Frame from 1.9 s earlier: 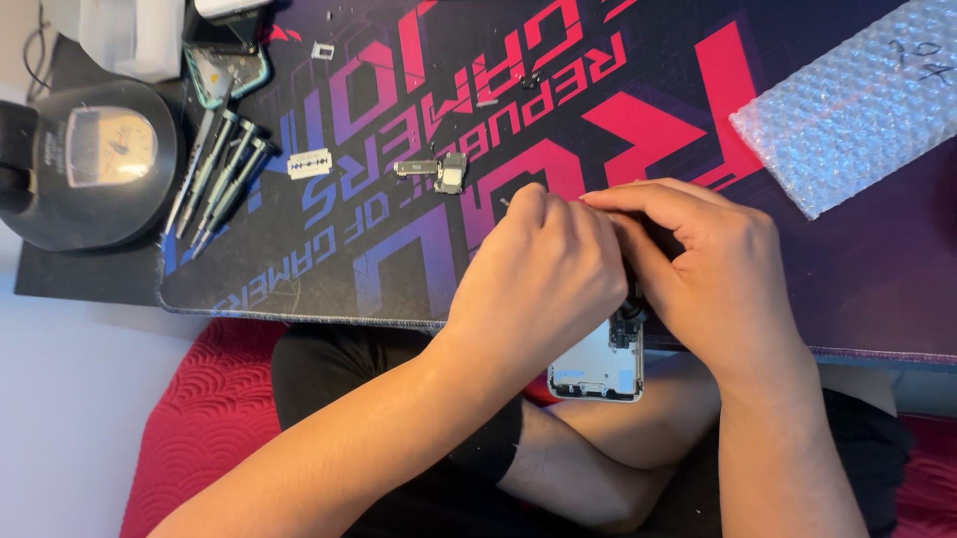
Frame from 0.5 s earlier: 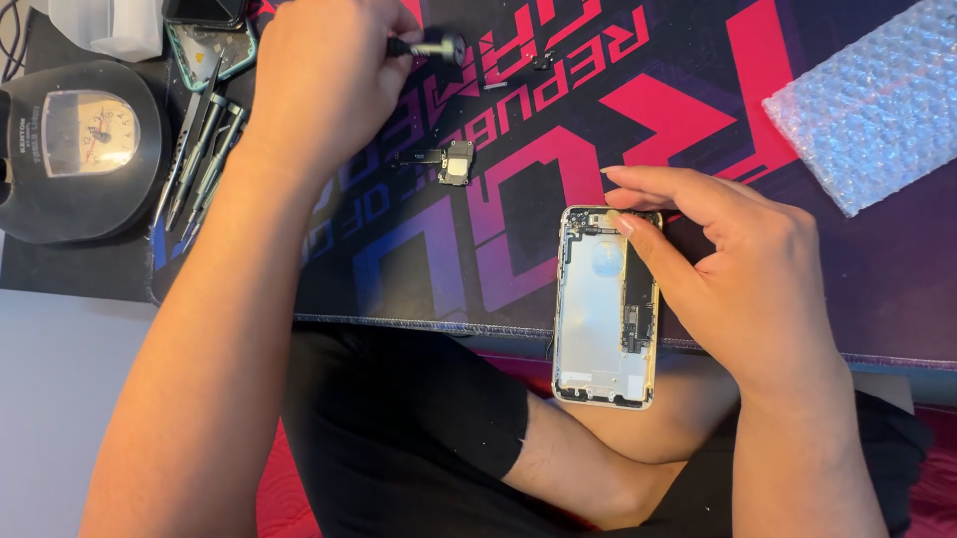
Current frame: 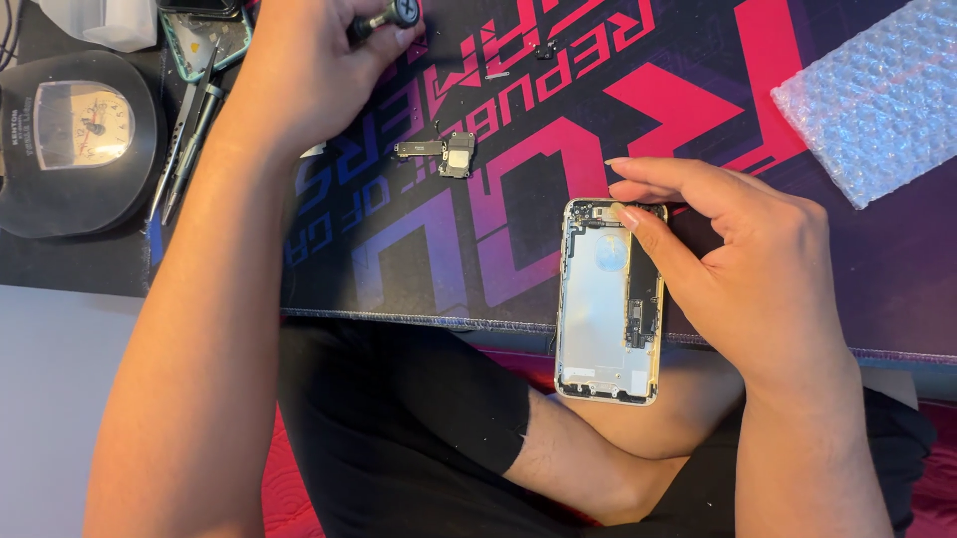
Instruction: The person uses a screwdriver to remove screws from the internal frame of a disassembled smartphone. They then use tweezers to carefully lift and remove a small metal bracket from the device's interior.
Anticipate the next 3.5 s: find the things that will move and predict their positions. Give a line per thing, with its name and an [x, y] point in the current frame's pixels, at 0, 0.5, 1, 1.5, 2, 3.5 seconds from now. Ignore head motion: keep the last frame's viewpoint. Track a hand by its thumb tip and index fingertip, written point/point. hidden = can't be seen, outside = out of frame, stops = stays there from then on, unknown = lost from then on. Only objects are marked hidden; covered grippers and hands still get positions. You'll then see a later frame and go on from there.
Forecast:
opened smartphone housing: [610, 300] [611, 300] [633, 305] [619, 301] [609, 287] [602, 292]
dark green Phillips screwdriver: [377, 21] [435, 108] [507, 217] [5, 216] hidden [275, 203]
dark green precision screwdriver: [207, 160] [207, 160] [207, 160] [207, 160] [207, 160] [248, 153]
dark green precision screwdriver: [228, 194] [228, 194] [228, 194] [228, 194] [228, 194] [172, 171]
left hand: [412, 29]/[421, 24] outside/[356, 19] [540, 217]/[441, 133] [234, 206]/[110, 183] [211, 153]/[192, 147] [235, 191]/[234, 163]
right hand: [626, 207]/[618, 167] [625, 208]/[620, 169] [612, 220]/[619, 171] [605, 417]/[593, 215] [601, 406]/[582, 212] [579, 405]/[574, 216]

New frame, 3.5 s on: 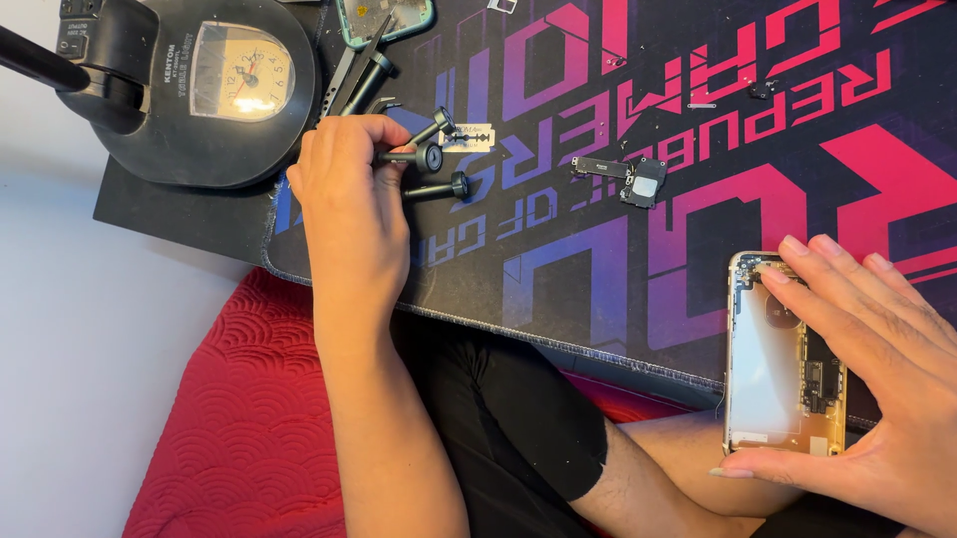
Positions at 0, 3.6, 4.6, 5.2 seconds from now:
opened smartphone housing: [787, 359] [795, 341] stops
dark green precision screwdriver: [362, 93] [366, 78] [623, 146] [778, 245]
dark green precision screwdriver: [419, 138] [365, 159] stops
left hand: [385, 173]/[399, 145] [349, 94]/[346, 106] [625, 155]/[599, 76] [763, 263]/[758, 208]
right hand: [723, 468]/[775, 273] [757, 458]/[780, 256] [723, 471]/[773, 268] [716, 458]/[776, 272]

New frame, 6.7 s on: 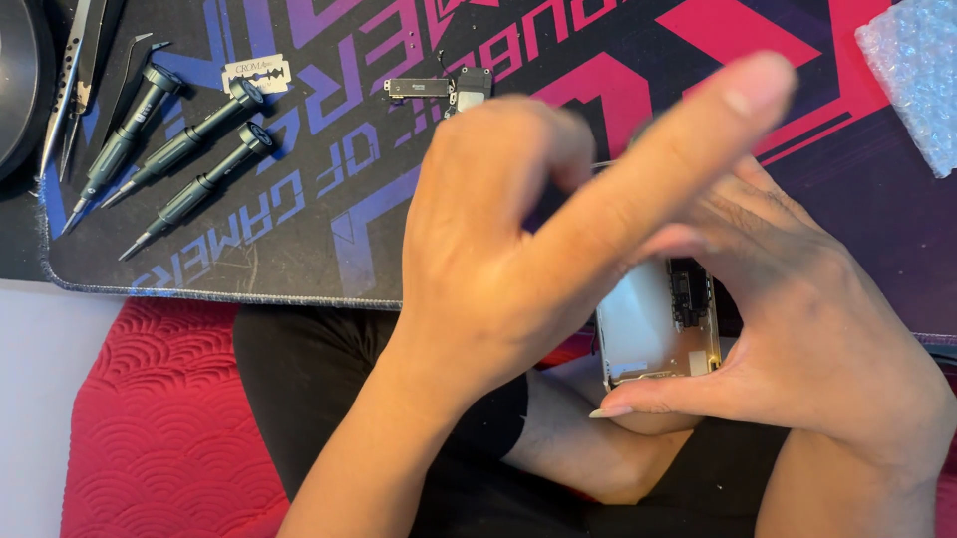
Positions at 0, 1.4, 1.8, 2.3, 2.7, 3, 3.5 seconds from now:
opened smartphone housing: [656, 299] [652, 279] [650, 274] [649, 273] [652, 277] [659, 288] [659, 288]
dark green precision screwdriver: hidden [348, 7] [390, 46] [359, 35] [259, 130] [602, 312] [597, 327]
left hand: [675, 149]/[717, 94] outside [415, 25]/[403, 4] [406, 18]/[383, 2] [351, 28]/[373, 41] [615, 229]/[622, 196] [624, 215]/[616, 212]
right hand: [606, 410]/[629, 269] [606, 412]/[629, 181] [605, 409]/[629, 177] [604, 407]/[627, 172] [624, 437]/[662, 144] [725, 291]/[785, 94] [649, 281]/[742, 108]

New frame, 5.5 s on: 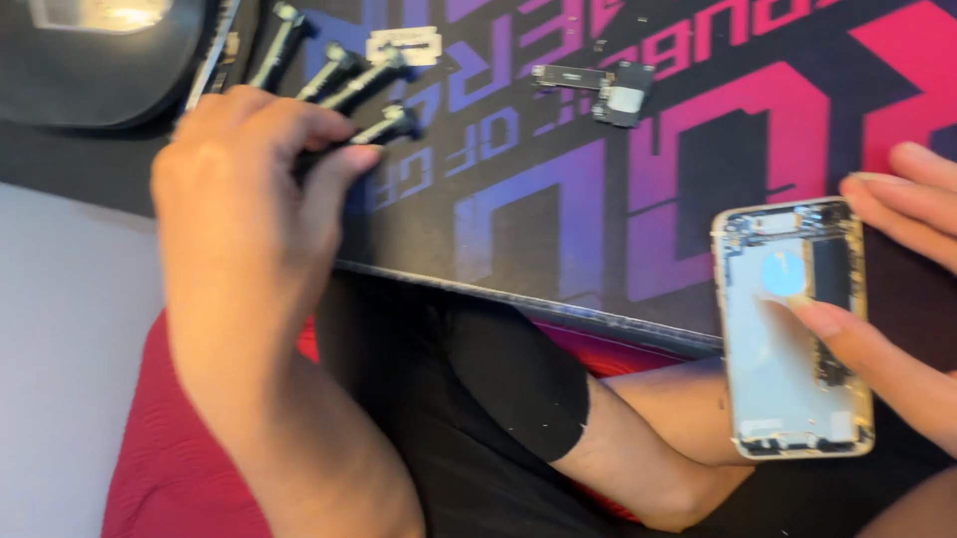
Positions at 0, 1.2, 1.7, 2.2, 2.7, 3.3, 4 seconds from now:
opened smartphone housing: [792, 329] [801, 343] [787, 332] [773, 390] [788, 328] [800, 332] [807, 327]
dark green Phillips screwdriver: [353, 146] outside outside [951, 253] [841, 172] [808, 57] [846, 131]
left hand: [369, 151]/[340, 139] outside/[943, 249] [939, 301]/[915, 195] [878, 371]/[872, 166] [868, 217]/[836, 121] [823, 46]/[861, 10] [827, 93]/[838, 68]

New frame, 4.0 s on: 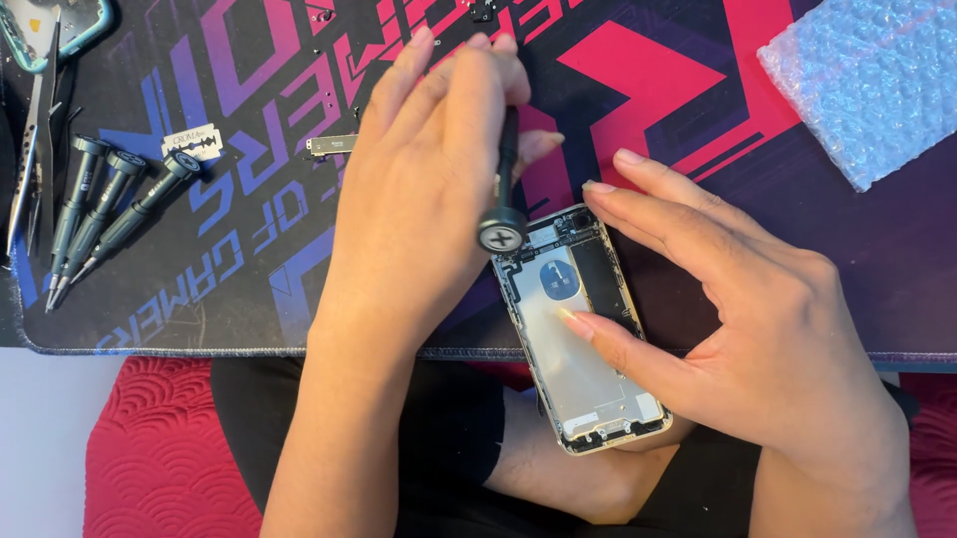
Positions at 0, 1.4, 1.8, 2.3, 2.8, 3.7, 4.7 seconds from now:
opened smartphone housing: [582, 329] [574, 340] [575, 338] [571, 335] [570, 334] [571, 315] outside
dark green Phillips screwdriver: [505, 172] [520, 347] [503, 340] [541, 366] [554, 313] [86, 150] hidden
left hand: [522, 129]/[506, 114] [532, 296]/[523, 277] [532, 291]/[518, 275] [478, 280]/[508, 268] [475, 268]/[492, 281] [15, 228]/outside [23, 132]/[30, 97]
right hand: [569, 316]/[599, 198] [587, 390]/[608, 194] [596, 400]/[602, 191] [594, 417]/[602, 192] [587, 418]/[597, 193] [544, 356]/[628, 214] outside/[683, 528]

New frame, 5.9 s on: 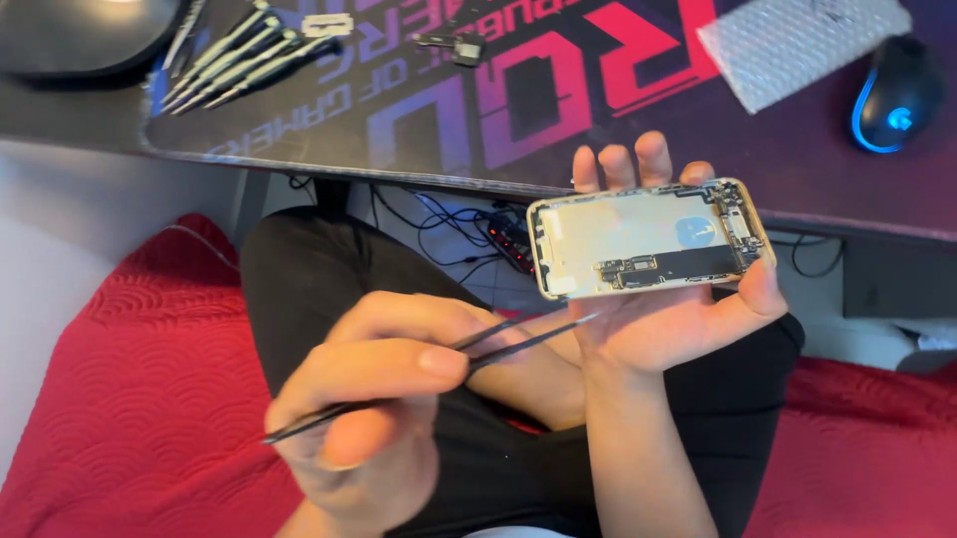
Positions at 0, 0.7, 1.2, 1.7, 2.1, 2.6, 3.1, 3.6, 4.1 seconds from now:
opened smartphone housing: [650, 239] [741, 265] [751, 268] [747, 268] [738, 270] [752, 281] [777, 324] [787, 340] [788, 340]
black straight tweezers: [434, 377] [706, 423] [729, 430] [748, 410] [739, 403] [738, 414] [738, 483] [719, 472] [706, 465]
left hand: [359, 439]/[447, 371] [762, 402]/[723, 431] [824, 400]/[755, 431] [783, 392]/[771, 434] [760, 376]/[760, 428] [765, 431]/[761, 446] [839, 496]/[769, 462] [834, 469]/[766, 442] [810, 445]/[758, 438]
right hand: [768, 262]/[693, 182] [882, 334]/[812, 215] [899, 340]/[829, 219] [883, 328]/[813, 214] [836, 305]/[776, 194] [890, 350]/[834, 213] [948, 433]/[890, 256] [943, 451]/[896, 261] [897, 411]/[855, 232]

